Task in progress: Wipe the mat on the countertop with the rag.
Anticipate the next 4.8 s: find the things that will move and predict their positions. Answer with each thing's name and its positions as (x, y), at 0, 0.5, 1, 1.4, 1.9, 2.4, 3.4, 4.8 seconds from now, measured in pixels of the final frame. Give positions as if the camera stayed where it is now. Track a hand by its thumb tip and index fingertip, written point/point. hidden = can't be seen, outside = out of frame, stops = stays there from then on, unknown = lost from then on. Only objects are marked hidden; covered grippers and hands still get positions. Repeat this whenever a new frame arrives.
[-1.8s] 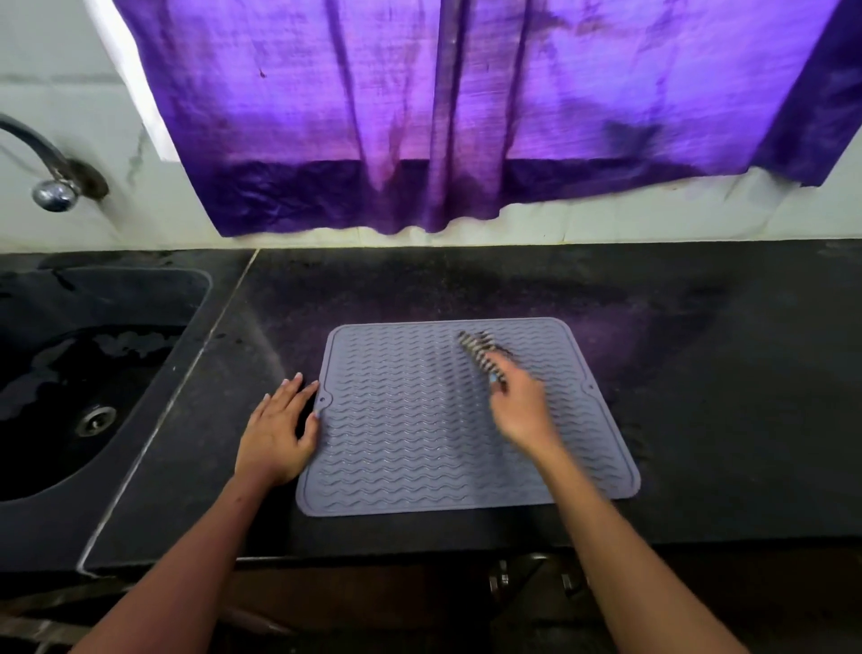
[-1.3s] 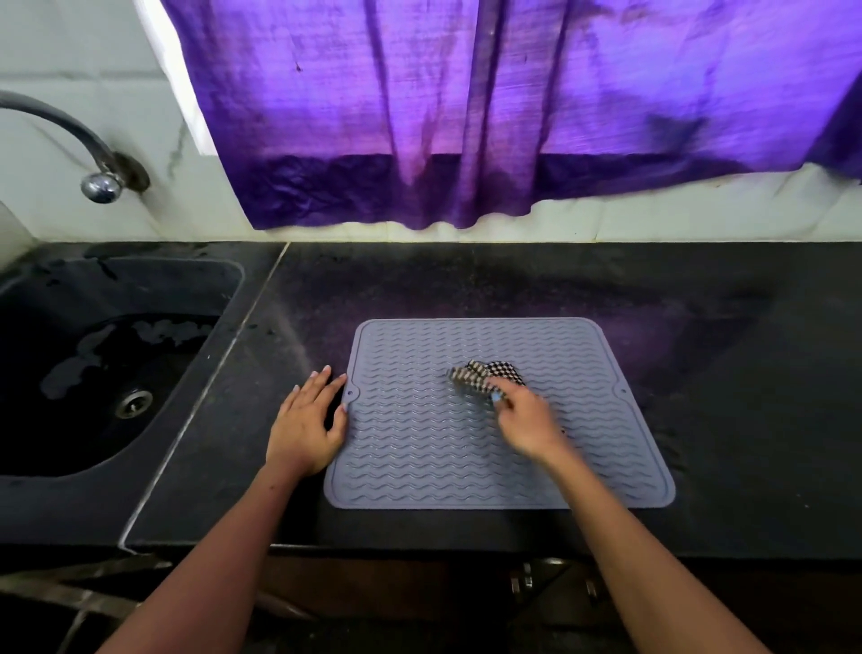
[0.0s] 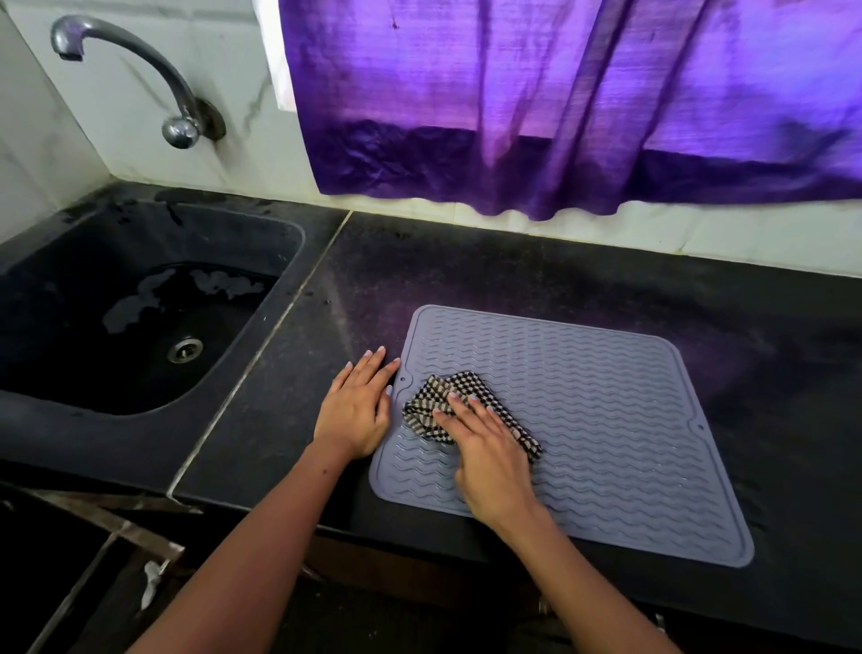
black and white checkered rag: (461, 407) (445, 357) (442, 371) (457, 365) (513, 333) (515, 367) (440, 427) (529, 442)
right hand: (458, 447)/(438, 391) (466, 388)/(446, 339) (461, 392)/(444, 354) (463, 397)/(441, 346) (527, 337)/(525, 316) (516, 397)/(516, 347) (465, 455)/(419, 422) (527, 481)/(508, 423)

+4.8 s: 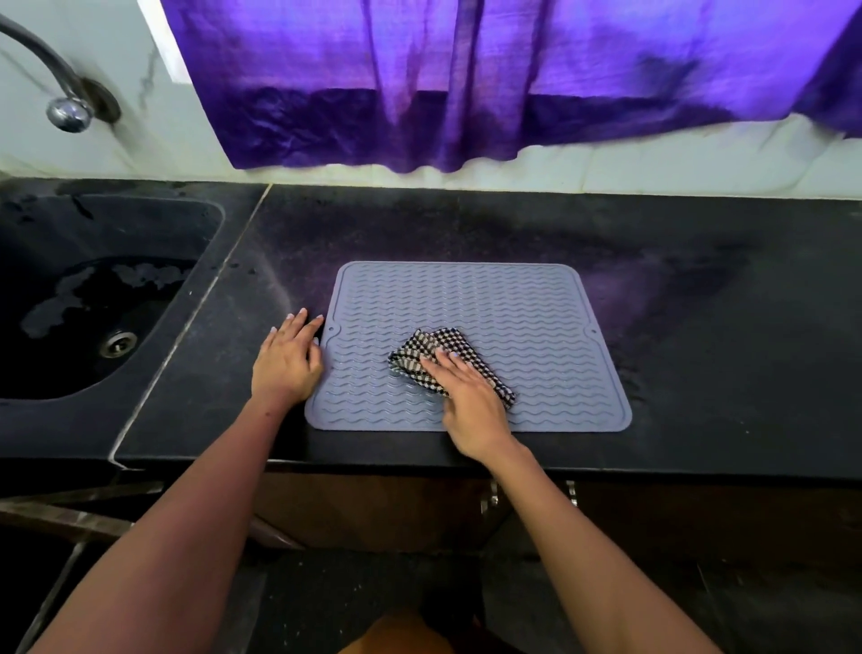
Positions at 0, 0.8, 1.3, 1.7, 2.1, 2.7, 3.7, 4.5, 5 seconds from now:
black and white checkered rag: (444, 360) (476, 355) (547, 304) (517, 346) (613, 297) (567, 337) (624, 305) (602, 270) (557, 296)
right hand: (447, 394)/(425, 347) (478, 387)/(466, 336) (537, 343)/(553, 302) (510, 373)/(506, 335) (598, 334)/(614, 297) (574, 346)/(566, 329) (620, 316)/(621, 300) (594, 292)/(603, 274) (560, 317)/(556, 295)

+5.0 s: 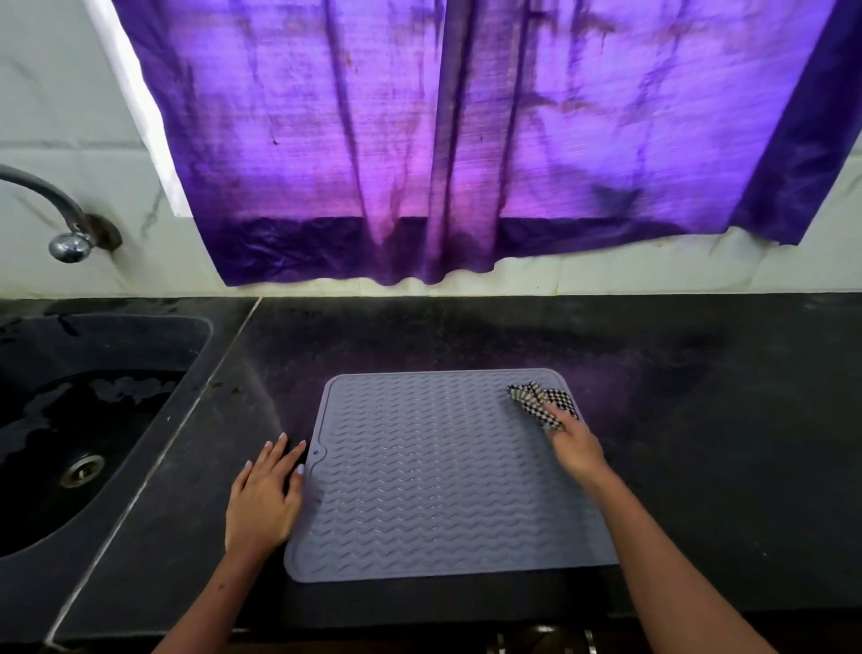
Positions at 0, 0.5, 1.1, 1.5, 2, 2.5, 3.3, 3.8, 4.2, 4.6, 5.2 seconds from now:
black and white checkered rag: (545, 405) (538, 392) (540, 355) (497, 383) (446, 390) (444, 383) (401, 397) (398, 401) (413, 395) (417, 392) (409, 355)
right hand: (551, 428)/(545, 403) (528, 416)/(539, 384) (533, 372)/(549, 354) (486, 409)/(497, 371) (439, 410)/(442, 378) (448, 385)/(442, 362) (387, 421)/(409, 386) (388, 415)/(394, 415) (421, 399)/(432, 382) (388, 421)/(408, 385) (413, 366)/(419, 338)

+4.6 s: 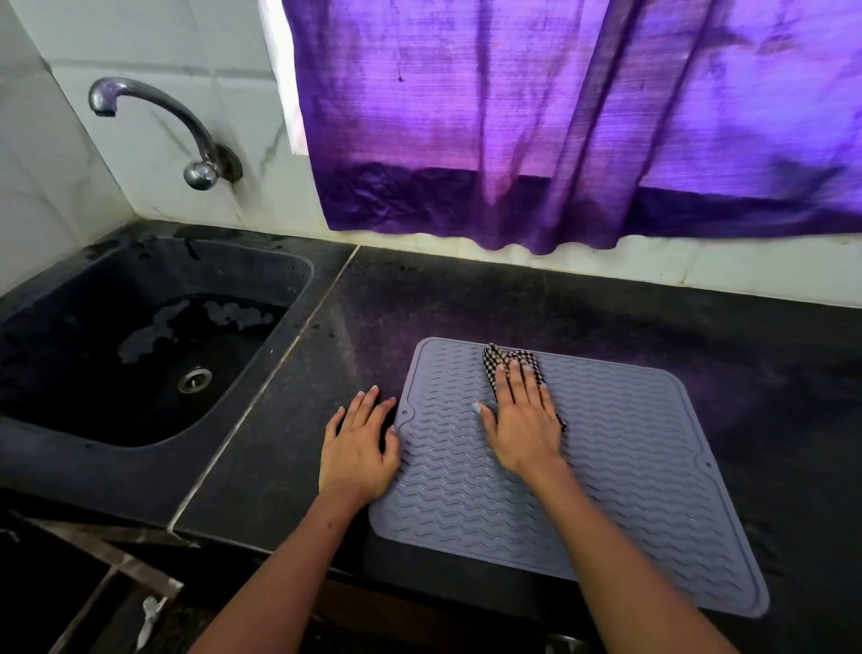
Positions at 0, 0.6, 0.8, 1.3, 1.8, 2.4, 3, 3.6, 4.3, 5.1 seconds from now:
black and white checkered rag: (516, 372) (514, 330) (479, 369) (481, 344) (446, 361) (427, 394) (404, 423) (427, 415) (402, 457) (472, 443)
left hand: (393, 427)/(391, 398) (393, 426)/(391, 397) (393, 426)/(391, 397) (391, 426)/(391, 394) (391, 426)/(392, 392) (390, 427)/(391, 394) (369, 442)/(383, 399) (368, 447)/(382, 402) (369, 448)/(380, 405) (381, 450)/(382, 408)
right hand: (482, 397)/(505, 362) (518, 344)/(527, 315) (458, 389)/(474, 352) (483, 338)/(483, 328) (450, 389)/(439, 352) (414, 429)/(420, 379) (408, 458)/(419, 406) (431, 439)/(439, 408) (409, 478)/(409, 451) (482, 464)/(481, 435)

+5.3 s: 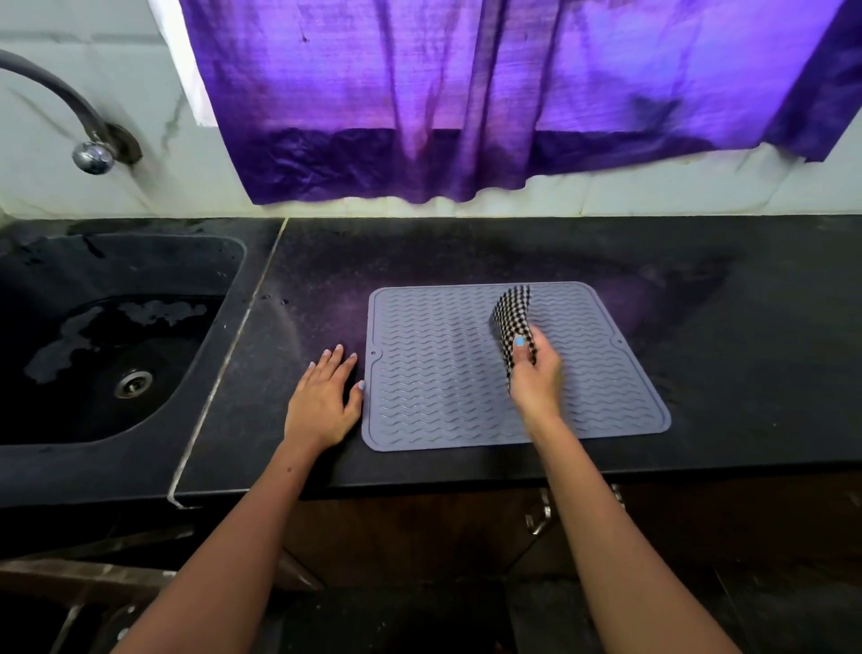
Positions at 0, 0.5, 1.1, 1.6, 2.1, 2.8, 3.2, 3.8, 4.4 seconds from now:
black and white checkered rag: (512, 326) (483, 366) (515, 359) (556, 344) (556, 362) (574, 356) (622, 336) (612, 342) (628, 361)
left hand: (361, 381)/(351, 353) (356, 362)/(350, 336) (372, 367)/(357, 337) stops
right hand: (518, 343)/(524, 321) (481, 390)/(478, 352) (503, 380)/(512, 344) (567, 345)/(571, 332) (543, 384)/(543, 348) (560, 375)/(563, 342) (643, 338)/(642, 326) (622, 361)/(615, 342) (618, 390)/(620, 349)

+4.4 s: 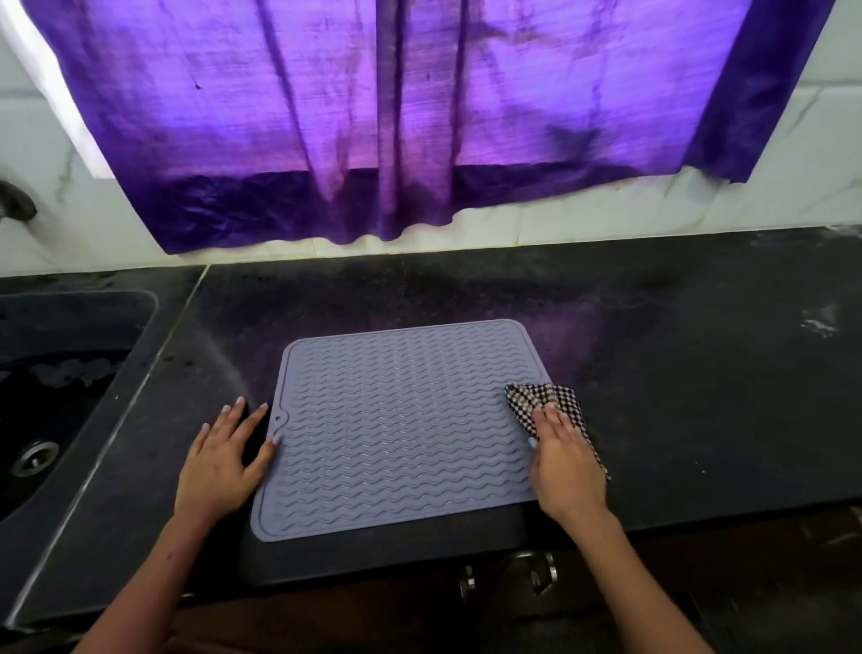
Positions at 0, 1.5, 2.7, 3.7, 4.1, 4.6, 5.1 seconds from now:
black and white checkered rag: (548, 411) (463, 375) (438, 362) (421, 339) (413, 365) (455, 349) (480, 329)
right hand: (538, 444)/(540, 398) (461, 404)/(463, 362) (444, 364)/(440, 351) (416, 360)/(420, 331) (405, 390)/(400, 359) (432, 368)/(446, 338) (489, 327)/(489, 314)

